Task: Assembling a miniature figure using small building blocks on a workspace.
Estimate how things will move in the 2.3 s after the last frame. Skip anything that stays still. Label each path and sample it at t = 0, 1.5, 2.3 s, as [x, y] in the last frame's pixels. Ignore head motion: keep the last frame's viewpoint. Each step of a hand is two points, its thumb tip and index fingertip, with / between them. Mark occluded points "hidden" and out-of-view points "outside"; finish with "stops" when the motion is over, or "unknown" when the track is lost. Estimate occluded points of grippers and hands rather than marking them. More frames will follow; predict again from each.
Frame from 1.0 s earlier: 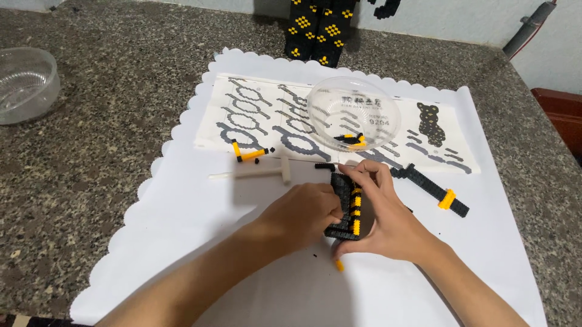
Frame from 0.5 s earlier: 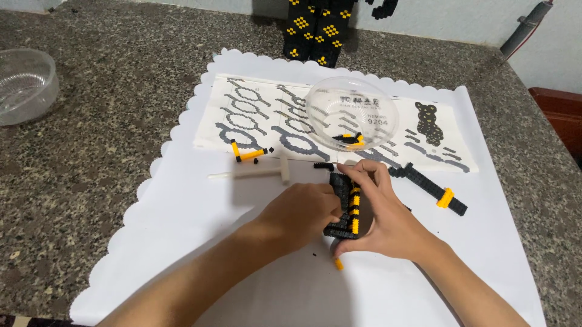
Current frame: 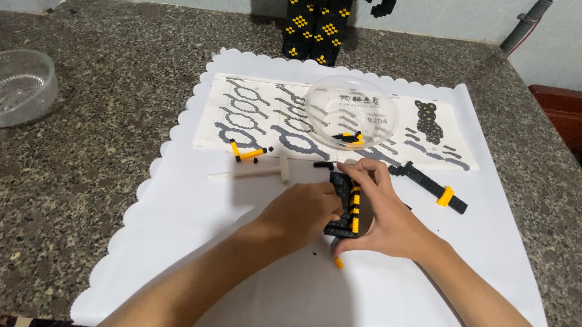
small white plastic hammer: [262, 172] [278, 170] [339, 207]
left hand: [334, 216]/[332, 219] [277, 176]/[277, 162] [339, 208]/[346, 207]
right hand: [333, 254]/[340, 166] [342, 266]/[343, 160] [344, 255]/[343, 172]

